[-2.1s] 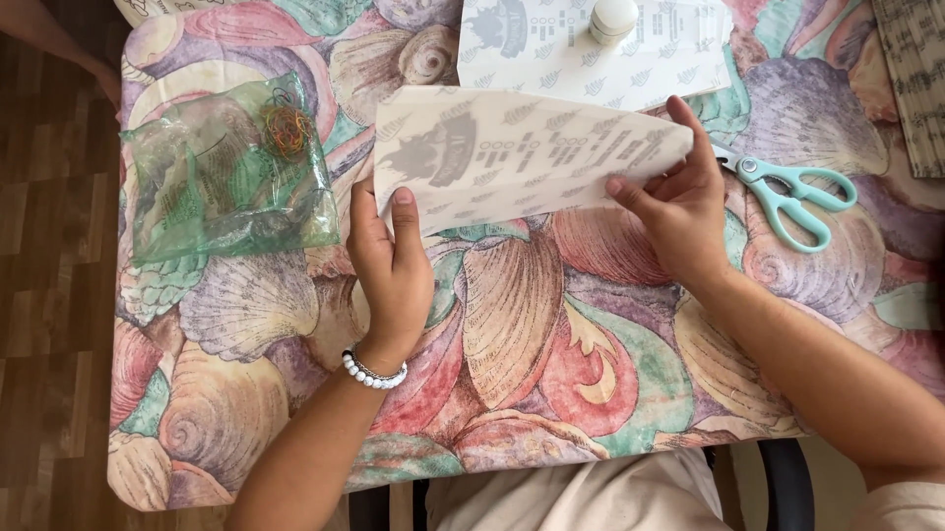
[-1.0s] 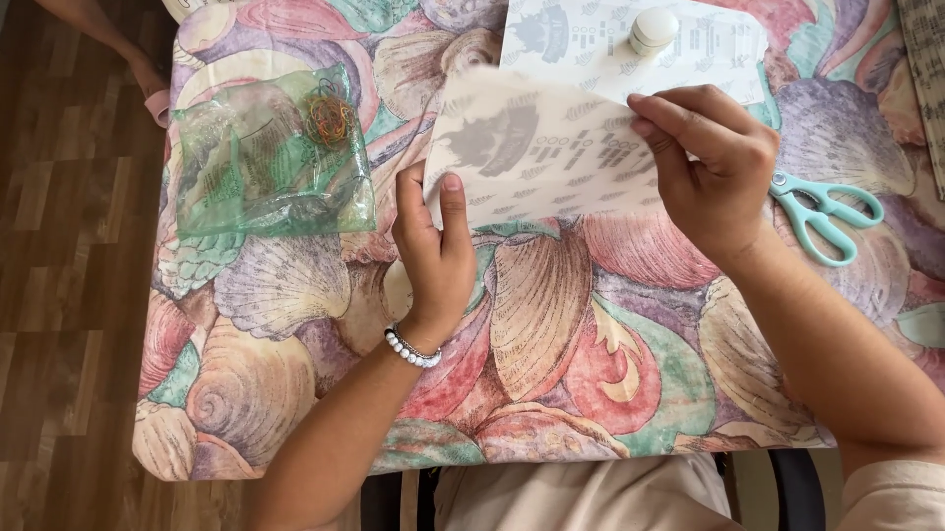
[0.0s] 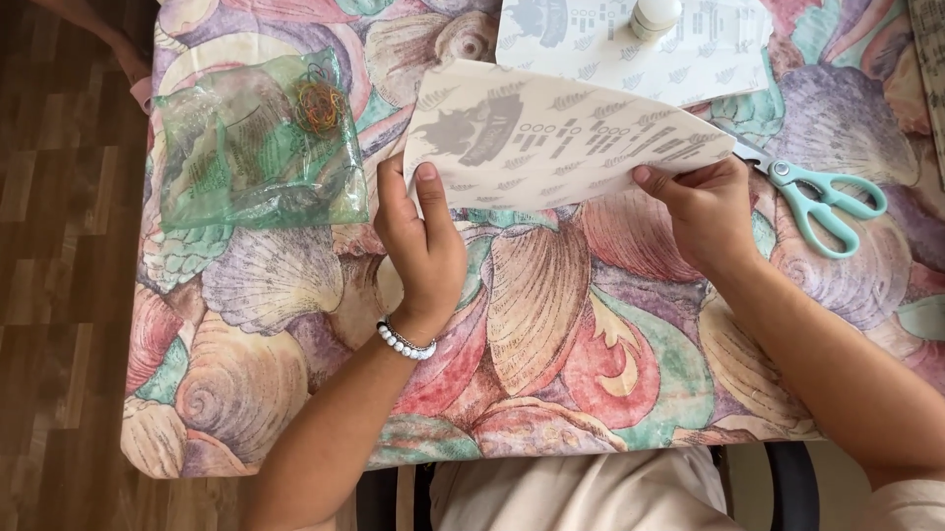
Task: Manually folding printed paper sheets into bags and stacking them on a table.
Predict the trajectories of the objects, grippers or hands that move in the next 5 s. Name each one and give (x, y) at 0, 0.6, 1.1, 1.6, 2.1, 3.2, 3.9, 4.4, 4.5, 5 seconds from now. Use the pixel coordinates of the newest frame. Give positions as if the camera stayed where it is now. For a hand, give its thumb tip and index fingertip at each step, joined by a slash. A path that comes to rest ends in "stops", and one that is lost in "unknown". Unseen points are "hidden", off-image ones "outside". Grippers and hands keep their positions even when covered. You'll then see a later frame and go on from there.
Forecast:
white leaf-printed paper sheet: (549, 139) (544, 150) (543, 147) (551, 187) (552, 190) (571, 300) (571, 303) stops
left hand: (421, 170)/(427, 161) (424, 175)/(429, 165) (425, 175)/(436, 181) (432, 212)/(445, 212) (433, 215)/(446, 217) (484, 223)/(489, 214) (478, 214)/(483, 219) (481, 214)/(487, 224) (483, 217)/(491, 224) (487, 221)/(492, 226)
right hand: (618, 164)/(637, 151) (612, 106)/(628, 71) (611, 77)/(612, 87) (604, 152)/(616, 113) (610, 140)/(613, 133) (565, 218)/(560, 209) (579, 219)/(572, 225) (577, 225)/(574, 229) (575, 229)/(571, 232) (568, 237)/(558, 232)

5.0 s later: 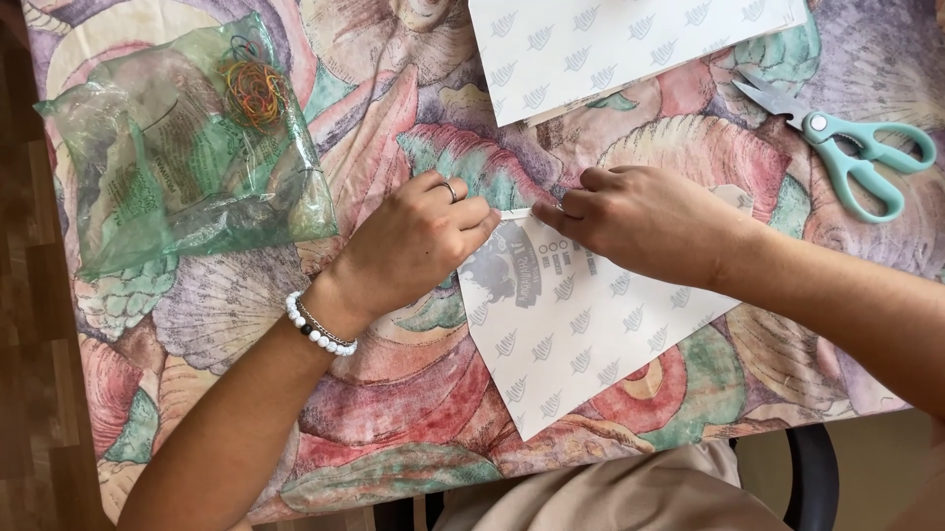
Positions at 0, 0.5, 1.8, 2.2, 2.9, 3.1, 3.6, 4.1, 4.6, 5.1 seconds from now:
white leaf-printed paper sheet: (580, 305) (579, 309) (598, 294) (597, 301) (598, 300) (597, 300) (601, 294) (606, 289) (597, 299) (597, 297)
left hand: (483, 218)/(489, 222) (449, 224)/(460, 223) (513, 261)/(556, 202) (507, 264)/(555, 203) (508, 264)/(558, 209) (507, 261)/(558, 211) (523, 259)/(557, 210) (524, 257)/(577, 205) (534, 251)/(582, 204) (513, 252)/(550, 214)
right hand: (578, 225)/(566, 219) (583, 226)/(545, 223) (687, 205)/(656, 203) (686, 221)/(653, 215) (683, 222)/(623, 210) (676, 221)/(642, 211) (691, 210)/(704, 220) (724, 209)/(731, 224) (654, 221)/(640, 220) (710, 211)/(689, 211)

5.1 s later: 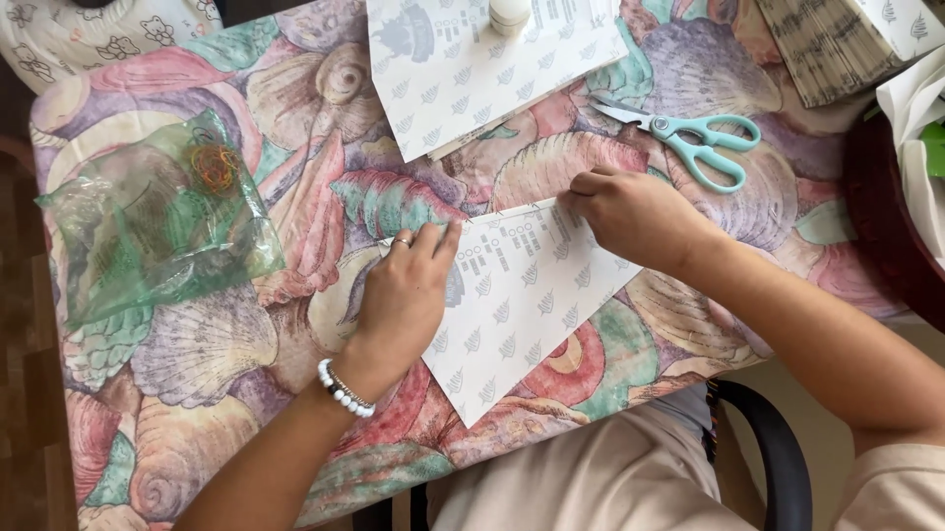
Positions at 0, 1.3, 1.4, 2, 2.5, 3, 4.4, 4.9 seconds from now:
white leaf-printed paper sheet: (509, 292) (507, 294) (510, 291) (537, 140) (525, 174) (564, 275) (576, 221) (568, 204)
left hand: (431, 264)/(456, 228) (536, 231)/(531, 195) (534, 229)/(533, 200) (470, 159)/(467, 144) (450, 251)/(427, 177) (442, 259)/(446, 248) (432, 240)/(440, 216) (428, 240)/(434, 206)
right hand: (584, 206)/(572, 210) (702, 239)/(683, 214) (692, 239)/(679, 207) (583, 181)/(656, 43) (619, 186)/(603, 93) (534, 235)/(496, 228) (653, 218)/(652, 176) (641, 207)/(640, 157)

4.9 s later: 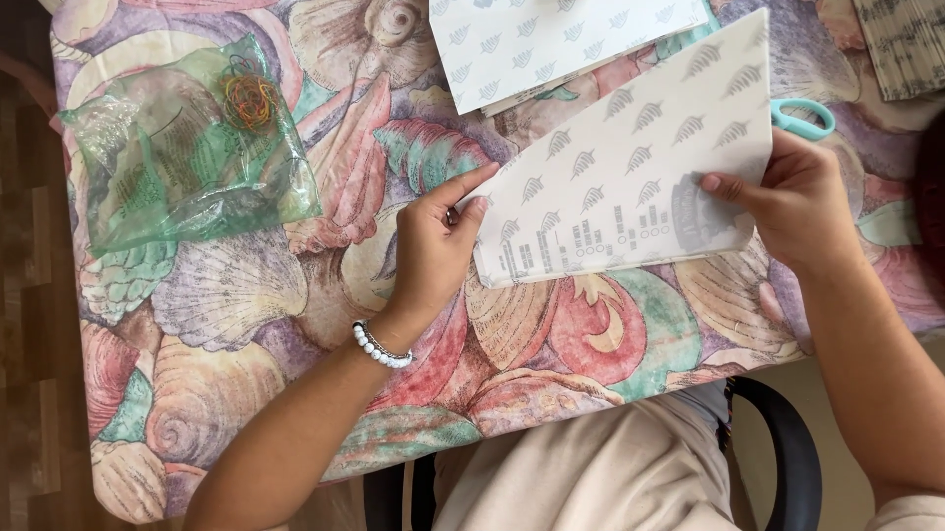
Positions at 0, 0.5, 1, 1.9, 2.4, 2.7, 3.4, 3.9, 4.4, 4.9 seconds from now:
white leaf-printed paper sheet: (635, 180) (626, 176) (627, 177) (615, 188) (605, 193) (600, 186) (622, 153) (616, 152) (615, 151) (615, 168)
left hand: (482, 204)/(493, 167) (484, 206)/(493, 168) (482, 205)/(491, 165) (483, 220)/(488, 168) (475, 220)/(497, 169) (472, 220)/(492, 161) (501, 206)/(500, 170) (496, 205)/(485, 165) (493, 203)/(476, 154) (466, 195)/(480, 164)
right hand: (710, 190)/(713, 138) (695, 201)/(708, 111) (697, 199)/(719, 95) (692, 198)/(721, 97) (669, 207)/(719, 130) (583, 290)/(605, 212) (695, 178)/(707, 105) (683, 179)/(696, 102) (677, 177)/(693, 100) (673, 178)/(683, 106)

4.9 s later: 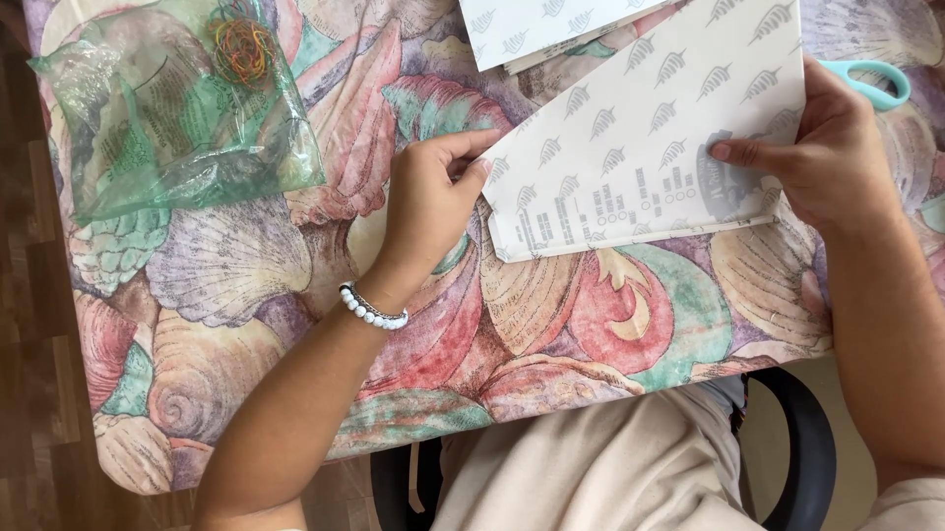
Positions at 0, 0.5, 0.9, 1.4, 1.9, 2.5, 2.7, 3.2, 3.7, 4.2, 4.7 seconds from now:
white leaf-printed paper sheet: (653, 140) (633, 161) (644, 172) (660, 197) (662, 196) (655, 192) (649, 192) (644, 199) (654, 200) stops
left hand: (483, 167)/(499, 131) (476, 175)/(500, 144) (482, 181)/(508, 159) (520, 270)/(535, 260) (517, 264)/(529, 262) (514, 270)/(533, 267) (520, 270)/(538, 266) (514, 261)/(547, 254) (550, 268)/(550, 263) (549, 269)/(561, 260) (548, 268)/(565, 259)
right hand: (717, 153)/(737, 67) (641, 228)/(649, 201) (552, 322)/(552, 262) (550, 328)/(554, 262) (577, 272)/(562, 264) (606, 259)/(600, 255) (584, 257)/(575, 254) (669, 251)/(658, 237) (621, 259)/(614, 247) (687, 254)/(683, 238) (660, 246)/(657, 251)

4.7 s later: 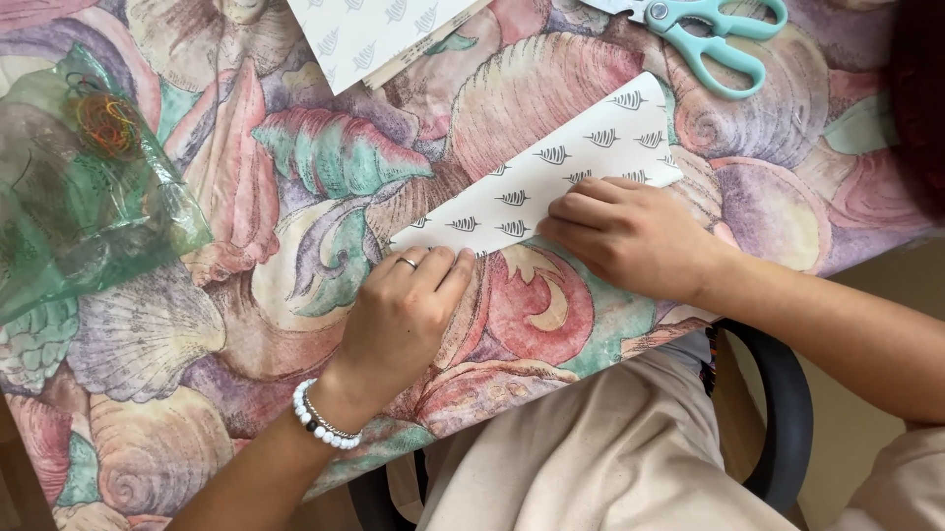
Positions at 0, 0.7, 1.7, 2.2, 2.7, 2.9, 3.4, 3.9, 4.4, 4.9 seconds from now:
left hand: (450, 274)/(470, 260) (449, 270)/(474, 258) (429, 264)/(442, 251) (424, 268)/(444, 253) (436, 268)/(455, 243) (435, 269)/(455, 243) (410, 279)/(463, 239) (455, 283)/(496, 246) (429, 283)/(474, 252) (444, 273)/(473, 226)
right hand: (552, 230)/(556, 234) (599, 213)/(605, 216) (602, 217)/(602, 216) (507, 253)/(506, 251) (540, 240)/(539, 237) (503, 257)/(491, 209) (546, 180)/(544, 153) (587, 234)/(569, 227) (636, 206)/(618, 204) (532, 234)/(498, 167)

